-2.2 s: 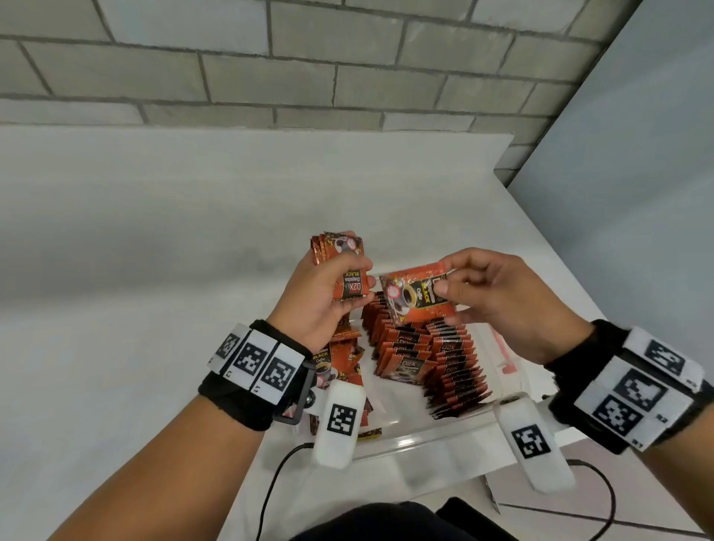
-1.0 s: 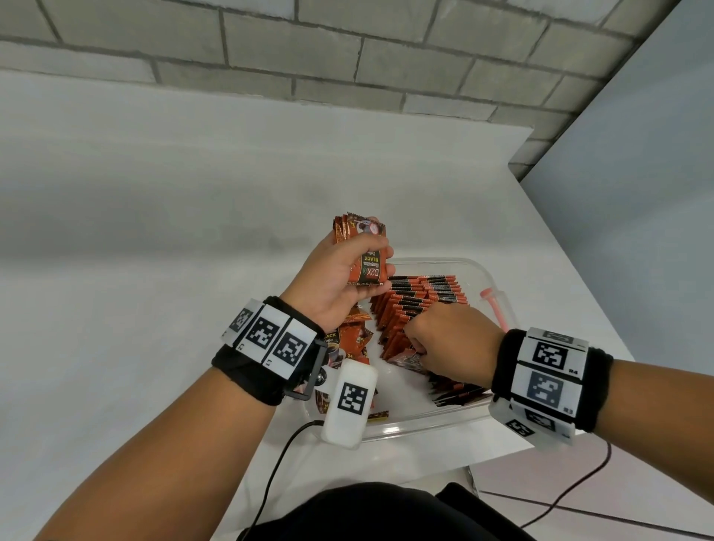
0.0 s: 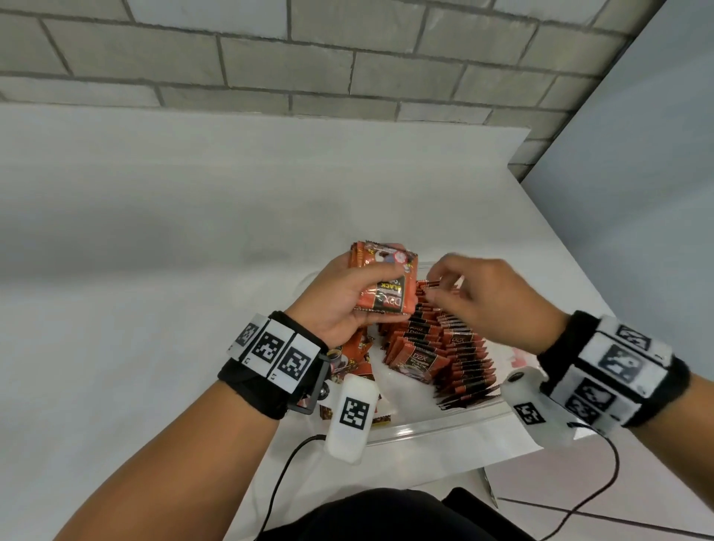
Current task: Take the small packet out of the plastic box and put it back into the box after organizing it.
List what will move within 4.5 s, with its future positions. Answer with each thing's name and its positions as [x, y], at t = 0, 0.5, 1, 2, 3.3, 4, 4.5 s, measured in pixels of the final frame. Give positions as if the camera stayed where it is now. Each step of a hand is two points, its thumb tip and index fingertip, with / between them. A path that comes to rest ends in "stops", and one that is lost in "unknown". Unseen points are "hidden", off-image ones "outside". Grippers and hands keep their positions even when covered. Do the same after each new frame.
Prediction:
stack of orange coffee packets: [384, 276] [383, 272] [374, 263] [359, 258] [361, 264] [378, 270] [369, 256]
orange coffee packet: hidden [414, 282] [417, 257] [408, 366] [407, 362] [418, 364] [418, 364]
left hand: [405, 267]/[406, 251] [419, 252]/[428, 256] [417, 274]/[416, 247] [380, 239]/[382, 238] [382, 246]/[385, 247] [413, 279]/[415, 257] [405, 268]/[406, 253]
right hand: [422, 292]/[427, 286] [422, 278]/[428, 250] [431, 275]/[430, 266] [431, 362]/[438, 365] [422, 350]/[427, 340] [416, 280]/[416, 246] [423, 313]/[415, 297]

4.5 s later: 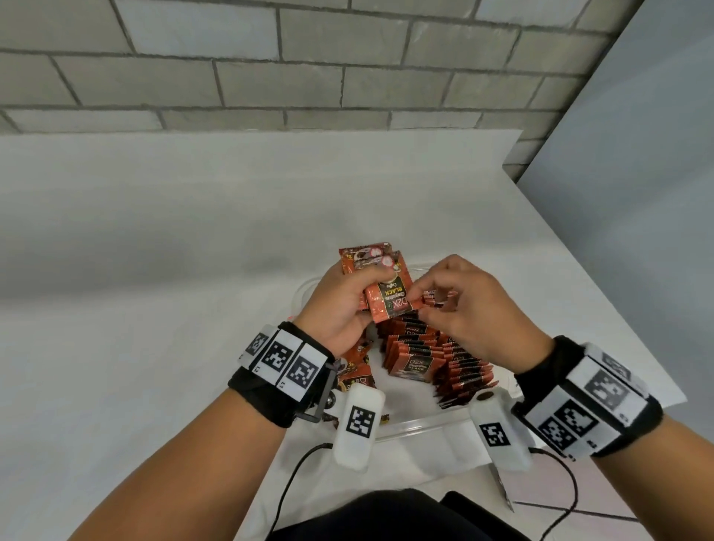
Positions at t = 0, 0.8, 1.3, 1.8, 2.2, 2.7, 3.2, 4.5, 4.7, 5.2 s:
stack of orange coffee packets: [361, 261] [358, 260] [352, 274] [351, 276] [353, 276] [353, 277] [360, 279] [356, 262] [338, 258] [337, 262]
orange coffee packet: [387, 289] [407, 286] [402, 370] [396, 366] [399, 369] [402, 369] [407, 368] [413, 366] hidden hidden
orange coffee packet: hidden hidden hidden hidden hidden hidden hidden [418, 280] [417, 340] [404, 372]
left hand: [396, 270]/[398, 256] [391, 263]/[390, 253] [371, 257]/[372, 255] [369, 257]/[372, 255] [371, 258]/[374, 256] [373, 260]/[375, 260] [370, 268]/[380, 263] [378, 247]/[382, 247] [348, 235]/[356, 232] [342, 233]/[358, 236]
right hand: [415, 313]/[406, 298] [428, 288]/[428, 278] [419, 367]/[420, 370] [421, 349]/[425, 357] [418, 351]/[418, 359] [419, 360]/[423, 354] [418, 361]/[433, 347] [434, 282]/[433, 275] [434, 336]/[430, 332] [431, 359]/[428, 368]

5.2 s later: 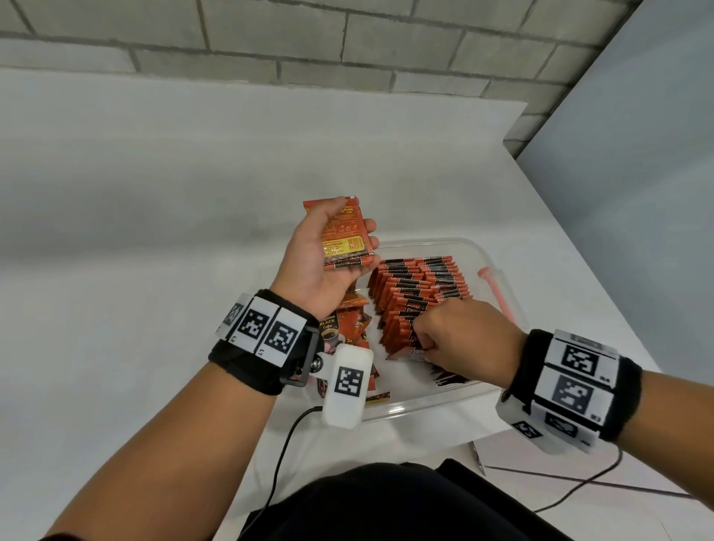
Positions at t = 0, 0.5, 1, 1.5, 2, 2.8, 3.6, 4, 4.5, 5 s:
stack of orange coffee packets: [341, 232] [343, 233] [352, 237] [353, 239] [380, 240] [354, 221] [335, 222] [337, 229] [333, 232] [340, 236]
orange coffee packet: [406, 349] [406, 350] [408, 350] [413, 352] [421, 353] [421, 353] [421, 353] hidden hidden hidden
orange coffee packet: hidden hidden hidden hidden [400, 266] [396, 250] [419, 280] [412, 355] stops
left hand: [348, 201]/[364, 205] [351, 204]/[367, 208] [356, 205]/[372, 211] [360, 206]/[374, 212] [412, 255]/[415, 230] [390, 241]/[394, 214] [366, 213]/[363, 192] [367, 217]/[364, 200] [362, 219]/[361, 207] [366, 222]/[367, 211]
right hand: [432, 336]/[429, 345] [434, 334]/[433, 341] [421, 341]/[430, 335] [422, 346]/[448, 334] [425, 259]/[424, 232] [409, 259]/[421, 230] [436, 279]/[440, 282] [438, 348]/[435, 351] [434, 340]/[432, 346] [433, 343]/[431, 343]

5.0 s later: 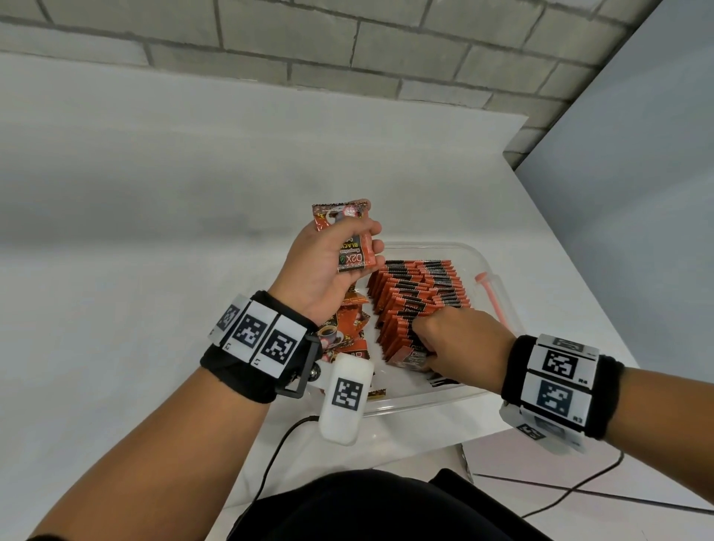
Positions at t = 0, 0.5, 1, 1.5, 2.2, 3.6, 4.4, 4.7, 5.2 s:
stack of orange coffee packets: [346, 233] [365, 252] [391, 265] [442, 272] hidden hidden hidden hidden hidden
left hand: [372, 221]/[373, 210] [377, 242]/[386, 233] [401, 260]/[404, 245] [411, 236]/[408, 249] [403, 247]/[397, 272] [410, 268]/[419, 286] [364, 227]/[367, 237] [292, 248]/[297, 238] [308, 283]/[304, 252]
right hand: [431, 343]/[429, 342] [420, 347]/[434, 332] [432, 291]/[437, 285] [459, 265]/[460, 262] [432, 341]/[434, 349] [425, 347]/[417, 346] [416, 357]/[430, 334] [356, 346]/[362, 348] [316, 344]/[324, 339]

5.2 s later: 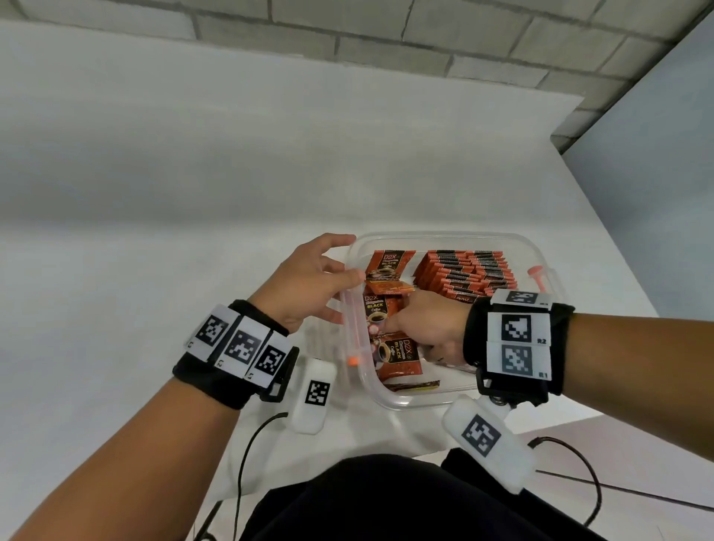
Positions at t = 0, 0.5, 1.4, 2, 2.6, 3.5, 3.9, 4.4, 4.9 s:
bunch of orange coffee packets: [389, 328] [386, 326] [458, 256] [461, 248] [460, 225] [463, 221] [478, 231] [491, 228] [490, 224]
left hand: [364, 271]/[357, 239] [365, 269]/[357, 237] [445, 289]/[438, 266] [444, 250]/[434, 234] [496, 242]/[498, 225] [478, 219]/[487, 209] [492, 249]/[495, 225] [490, 233]/[502, 209] [492, 240]/[502, 205]
right hand: [368, 333]/[374, 328] [368, 319]/[364, 307] [452, 253]/[450, 226] [497, 257]/[486, 249] [469, 234]/[444, 214] [478, 225]/[476, 190] [501, 236]/[502, 215] [511, 236]/[515, 216] [514, 233]/[507, 217]

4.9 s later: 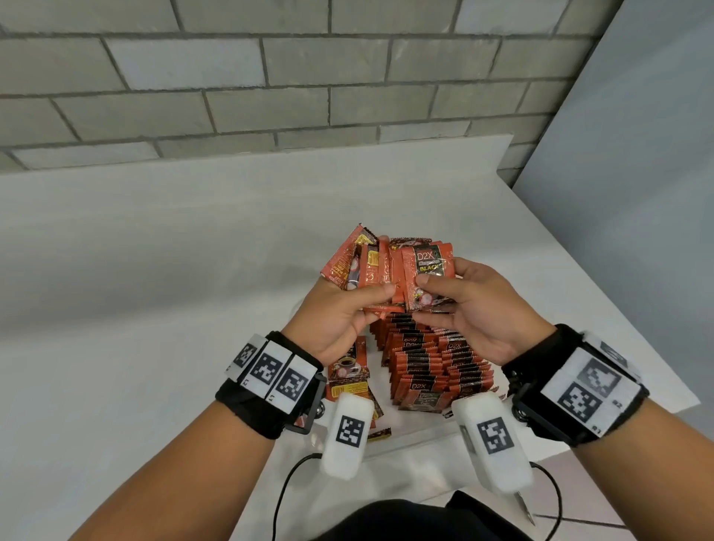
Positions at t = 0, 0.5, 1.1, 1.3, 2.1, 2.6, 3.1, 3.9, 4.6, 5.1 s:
bunch of orange coffee packets: [393, 273] [397, 272] [407, 267] [411, 264] [381, 283] [392, 278] [383, 284] [353, 267] [355, 268] [375, 281]
left hand: [393, 289]/[396, 256] [368, 268]/[381, 255] [363, 251]/[382, 267] [373, 259]/[399, 264] [405, 275]/[412, 269] [378, 229]/[420, 245] [397, 286]/[415, 260] [365, 256]/[376, 258] [368, 254]/[377, 259] [391, 284]/[400, 267]
right hand: [417, 277]/[412, 264] [422, 274]/[421, 258] [416, 275]/[413, 254] [415, 267]/[405, 251] [366, 322]/[364, 211] [368, 323]/[378, 211] [390, 267]/[402, 206] [441, 396]/[441, 393] [450, 409]/[444, 397] [416, 280]/[416, 260]

